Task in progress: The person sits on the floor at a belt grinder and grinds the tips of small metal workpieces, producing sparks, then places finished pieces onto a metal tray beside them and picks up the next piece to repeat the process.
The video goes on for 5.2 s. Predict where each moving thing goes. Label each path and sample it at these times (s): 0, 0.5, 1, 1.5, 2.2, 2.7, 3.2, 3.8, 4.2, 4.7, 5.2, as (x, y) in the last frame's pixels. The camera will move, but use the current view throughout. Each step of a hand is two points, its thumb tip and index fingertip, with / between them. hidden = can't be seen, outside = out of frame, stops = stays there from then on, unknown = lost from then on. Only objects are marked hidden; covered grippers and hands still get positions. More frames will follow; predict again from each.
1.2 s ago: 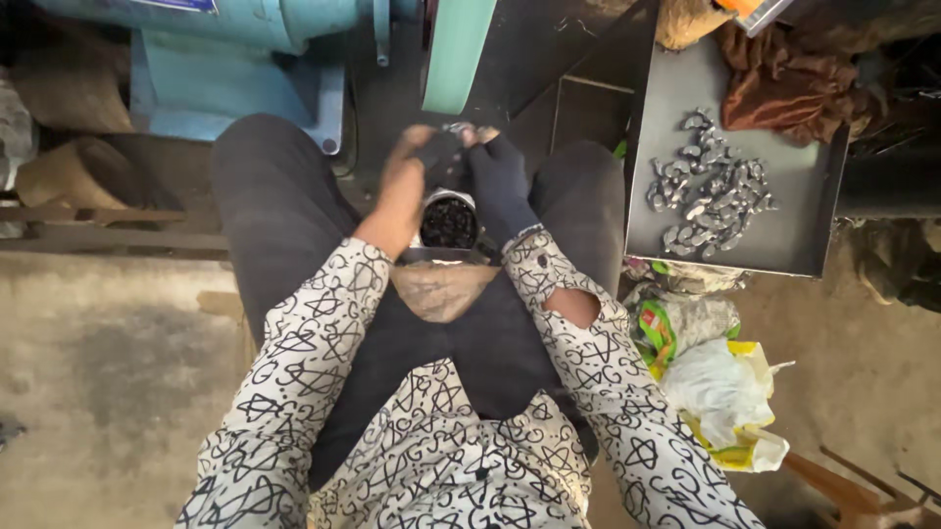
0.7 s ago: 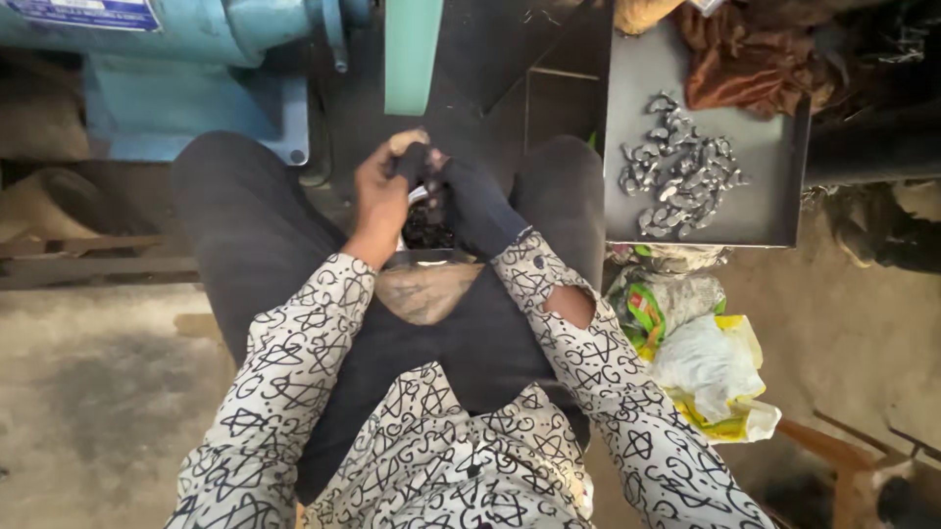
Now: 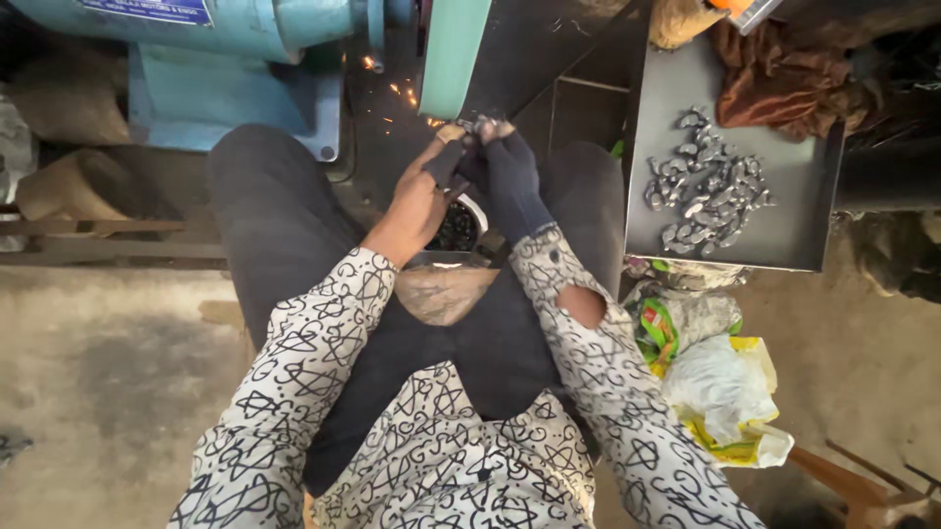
small curved metal workpiece: (468, 126) (440, 125) hidden hidden hidden hidden hidden hidden hidden hidden hidden
small curved metal workpiece: hidden hidden hidden (551, 120) (444, 134) (444, 165) (465, 139) (458, 124) (444, 129) hidden hidden
small curved metal workpiece: hidden hidden hidden (651, 136) (651, 136) (651, 136) (651, 136) (651, 136) (651, 136) (651, 136) (498, 140)
left hand: (449, 156)/(462, 131) (438, 140)/(445, 135) (441, 233)/(452, 189) (444, 208)/(452, 162) (431, 140)/(449, 135) (420, 160)/(429, 148) (455, 157)/(462, 133) (448, 150)/(459, 130) (436, 155)/(448, 136) (448, 206)/(461, 161) (443, 197)/(462, 152)
right hand: (479, 130)/(469, 137) (448, 148)/(448, 164) (659, 103)/(673, 84) (559, 135)/(558, 113) (451, 143)/(448, 149) (443, 175)/(439, 166) (472, 140)/(462, 149) (482, 119)/(472, 119) (452, 151)/(443, 165) (553, 133)/(563, 105) (508, 135)/(525, 116)

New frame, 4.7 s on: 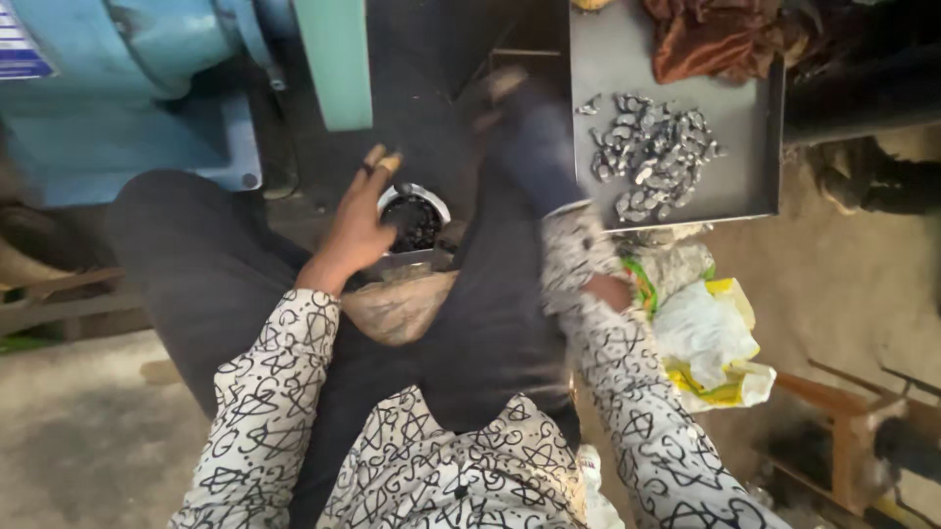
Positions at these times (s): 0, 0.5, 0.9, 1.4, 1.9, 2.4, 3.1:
small curved metal workpiece: (590, 106) (430, 137) (360, 169) (373, 145) (380, 135) (388, 165) (386, 159)
left hand: (394, 211)/(398, 163) (387, 203)/(397, 153) (352, 166)/(361, 152) (369, 148)/(382, 138) (363, 152)/(366, 129) (378, 160)/(383, 144) (384, 179)/(383, 140)
right hand: (488, 118)/(493, 87) (440, 129)/(455, 105) (374, 190)/(364, 201) (385, 151)/(381, 173) (394, 137)/(387, 149) (402, 160)/(390, 177) (398, 172)/(402, 162)

